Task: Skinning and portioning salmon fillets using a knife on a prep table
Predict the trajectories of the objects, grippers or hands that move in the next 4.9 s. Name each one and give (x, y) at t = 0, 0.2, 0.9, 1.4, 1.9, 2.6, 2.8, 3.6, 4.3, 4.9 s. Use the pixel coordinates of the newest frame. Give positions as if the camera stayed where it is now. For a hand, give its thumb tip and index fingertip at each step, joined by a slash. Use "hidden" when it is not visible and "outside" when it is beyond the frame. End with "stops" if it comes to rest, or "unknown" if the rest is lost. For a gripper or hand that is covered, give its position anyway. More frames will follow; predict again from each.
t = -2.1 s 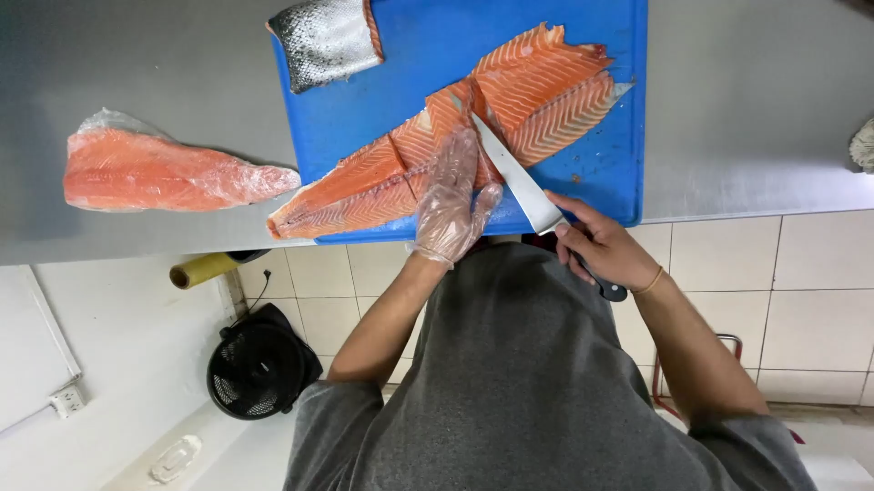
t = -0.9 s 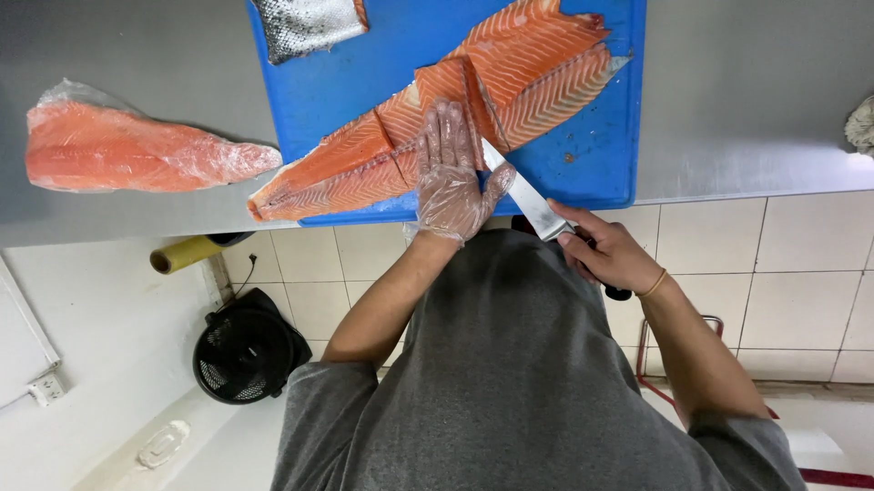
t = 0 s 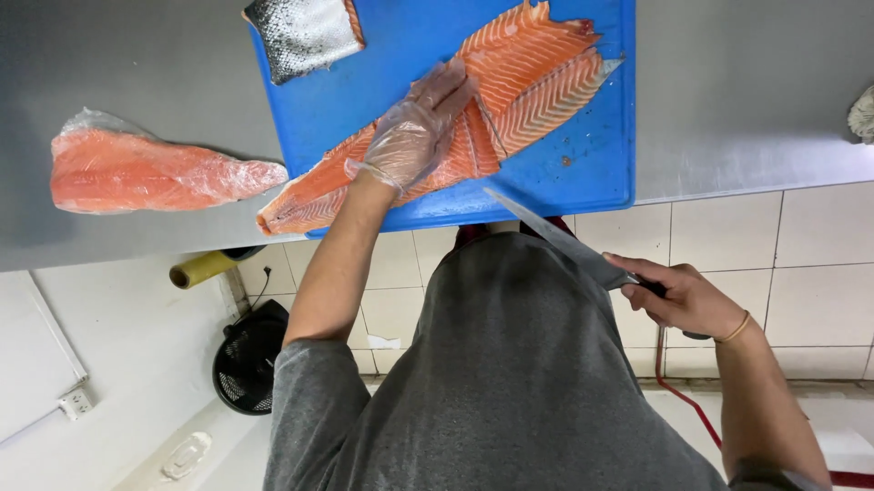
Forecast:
chef's knife with black handle: (601, 270) (605, 251) (595, 234) (573, 225) (539, 199) (513, 208) (512, 215) (503, 213) (500, 214) (496, 215)
rectangular salmon portion: (460, 139) (459, 139) (448, 126) (448, 126) (448, 126) (448, 126) (448, 126) (455, 120) stops
thin salmon trimming strip: hidden hidden (431, 93) (338, 143) hidden hidden hidden hidden hidden hidden
left hand: (447, 120)/(474, 83) (451, 107)/(470, 89) (406, 78)/(422, 73) (327, 143)/(348, 123) (308, 275)/(314, 279) (356, 279)/(363, 268) (415, 209)/(412, 201) (456, 181)/(447, 161) (452, 175)/(446, 162) (450, 174)/(443, 164)
right hand: (631, 295)/(607, 258) (631, 284)/(616, 243) (618, 270)/(608, 227) (596, 262)/(586, 221) (567, 242)/(554, 196) (533, 239)/(525, 203) (531, 245)/(524, 212) (526, 243)/(514, 211) (525, 244)/(510, 212) (522, 248)/(508, 215)

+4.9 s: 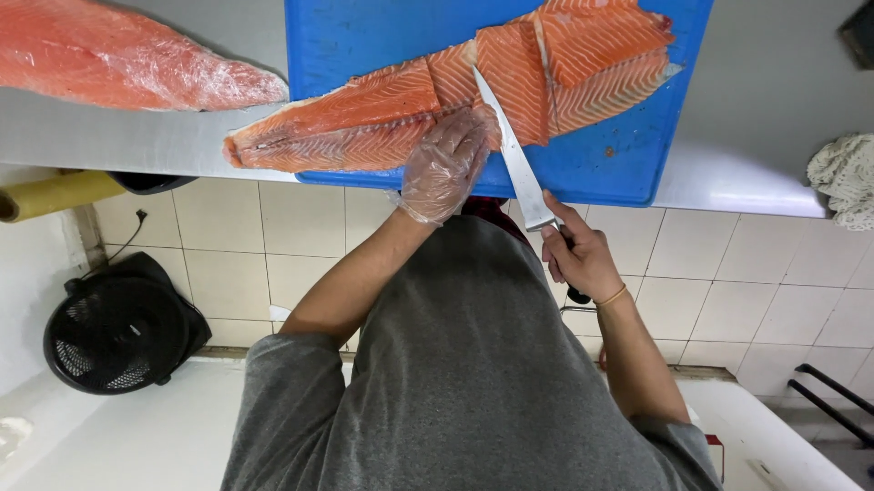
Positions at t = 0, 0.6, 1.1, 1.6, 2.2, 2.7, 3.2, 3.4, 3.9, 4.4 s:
chef's knife with black handle: (529, 195) (525, 201) (524, 202) (541, 231) (618, 243) (589, 226) (581, 198) (591, 190) (674, 220) (738, 195)
rectangular salmon portion: (512, 85) (513, 86) (513, 85) (512, 87) (512, 85) (511, 91) (511, 91) (511, 91) (512, 82) (538, 91)
small salmon scrap: hidden hidden hidden (490, 146) (489, 138) (367, 251) hidden hidden hidden hidden
left hand: (492, 142)/(487, 129) (490, 144)/(484, 131) (481, 143)/(478, 138) (485, 144)/(484, 138) (484, 146)/(492, 143) (360, 250)/(359, 244) (249, 223)/(259, 214) (321, 245)/(334, 224) (543, 45)/outside (575, 70)/(550, 68)
right hand: (549, 232)/(541, 197) (547, 235)/(538, 202) (546, 235)/(535, 203) (568, 262)/(554, 231) (633, 287)/(634, 244) (609, 266)/(606, 219) (601, 237)/(599, 188) (609, 236)/(611, 190) (673, 265)/(694, 224) (740, 235)/(752, 187)

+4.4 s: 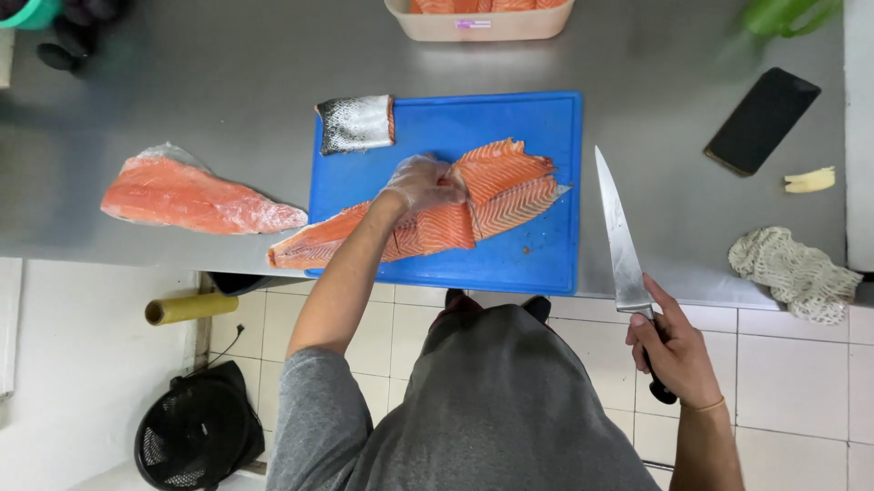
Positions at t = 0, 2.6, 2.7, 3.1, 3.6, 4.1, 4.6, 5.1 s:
chef's knife with black handle: (630, 284) (590, 268) (592, 262) (602, 261) (629, 290) (621, 287) (570, 272) (558, 257)
rectangular salmon portion: (442, 211) (428, 3) (428, 3) (428, 3) (428, 3) (428, 3) hidden hidden
tapered salmon portion: (501, 169) (501, 169) (501, 169) (508, 177) (514, 107) (499, 189) stops
left hand: (463, 197)/(450, 198) (480, 26)/(447, 16) (501, 139)/(513, 109) (478, 207)/(496, 177) (505, 123)/(508, 106) (496, 175)/(506, 159) (480, 204)/(487, 182) (485, 188)/(472, 174)
right hand: (639, 319)/(643, 277) (580, 304)/(606, 272) (584, 300)/(608, 267) (599, 301)/(619, 265) (624, 330)/(645, 295) (619, 327)/(638, 292) (575, 311)/(584, 275) (567, 297)/(572, 260)

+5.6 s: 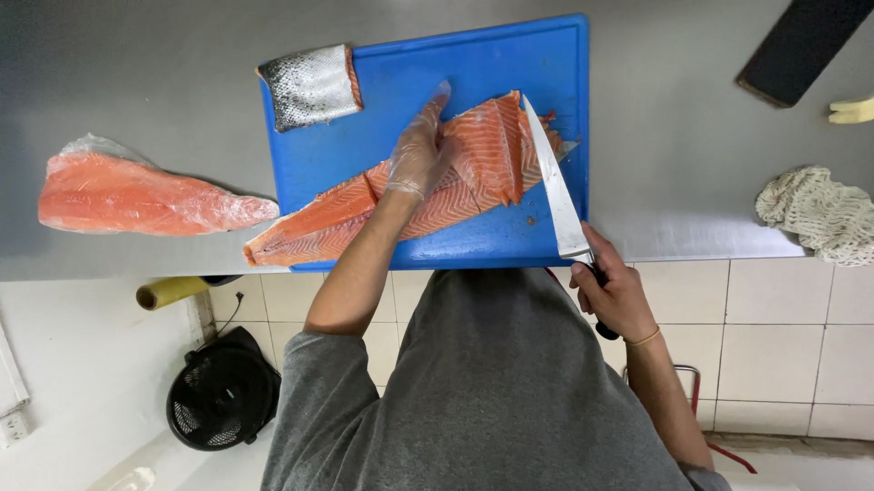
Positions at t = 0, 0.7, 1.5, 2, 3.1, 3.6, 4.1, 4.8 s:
chef's knife with black handle: (568, 225) (516, 219) (521, 228) (591, 262) (529, 246) (545, 203) (544, 187) (538, 178)
tapered salmon portion: (489, 150) (487, 151) (490, 154) (491, 154) (475, 160) (475, 160) (495, 146) (496, 144)
left hand: (449, 139)/(446, 91) (461, 178)/(456, 170) (468, 172)/(440, 146) (480, 186)/(474, 166) (279, 275)/(284, 287) (471, 216)/(468, 193) (534, 147)/(490, 101) (538, 147)/(492, 101)
right hand: (577, 269)/(582, 224) (536, 250)/(528, 216) (539, 258)/(528, 223) (614, 302)/(606, 261) (551, 276)/(542, 232) (559, 235)/(557, 201) (557, 220)/(557, 184) (551, 211)/(551, 174)

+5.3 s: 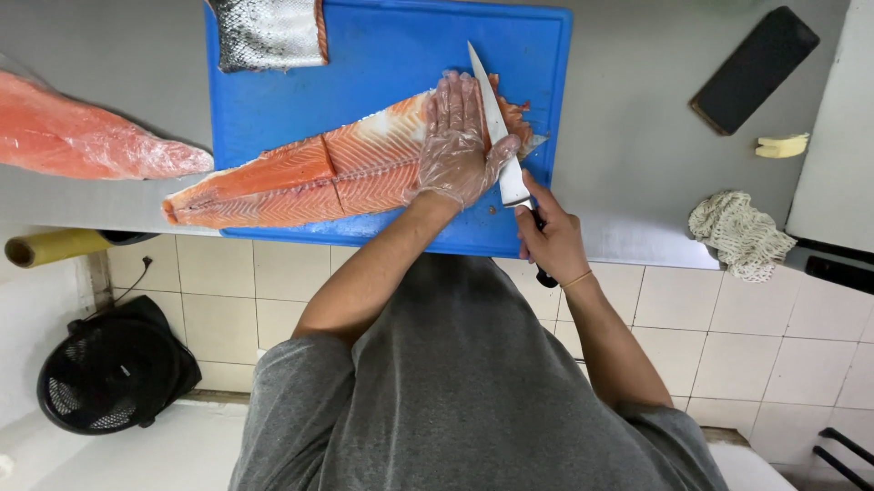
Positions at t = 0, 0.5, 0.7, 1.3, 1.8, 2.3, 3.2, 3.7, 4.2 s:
chef's knife with black handle: (509, 173) (507, 183) (513, 200) (525, 204) (535, 209) (542, 223) (526, 213) (561, 260) (578, 269)
tapered salmon portion: (468, 125) (467, 126) (469, 127) (469, 124) (468, 125) (471, 127) (462, 123) (464, 140) (462, 143)
left hand: (513, 139)/(469, 80) (514, 141)/(468, 82) (514, 140)/(466, 82) (514, 142)/(466, 82) (513, 144)/(466, 84) (488, 134)/(445, 80) (507, 207)/(467, 143) (459, 125)/(473, 86) (446, 91)/(455, 88)
right hand: (519, 208)/(523, 171) (519, 219)/(521, 183) (524, 236)/(526, 199) (541, 235)/(538, 197) (552, 236)/(546, 201) (560, 247)/(551, 212) (550, 237)/(539, 204) (585, 285)/(571, 253) (599, 301)/(593, 263)

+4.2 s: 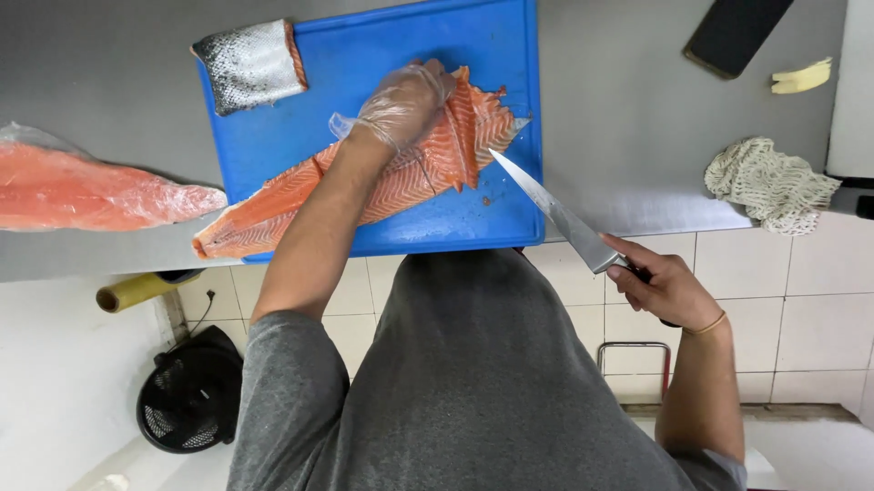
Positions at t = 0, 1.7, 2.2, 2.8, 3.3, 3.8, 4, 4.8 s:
chef's knife with black handle: (589, 245) (509, 166) (464, 142) (569, 186) (678, 221) (650, 195) (637, 191) (631, 182)
tapered salmon portion: (449, 136) (448, 124) (448, 124) (460, 119) (461, 117) (470, 140) (442, 101) outside
left hand: (425, 89)/(434, 84) (194, 312)/(235, 295) (211, 284)/(244, 281) (452, 107)/(452, 62) (490, 104)/(466, 78) (475, 154)/(484, 130) (439, 111)/(441, 88) outside
right hand: (614, 276)/(603, 237) (527, 199)/(523, 158) (477, 181)/(479, 134) (571, 232)/(589, 195) (675, 262)/(697, 226) (651, 236)/(671, 199) (630, 232)/(653, 194) (622, 223)/(646, 187)

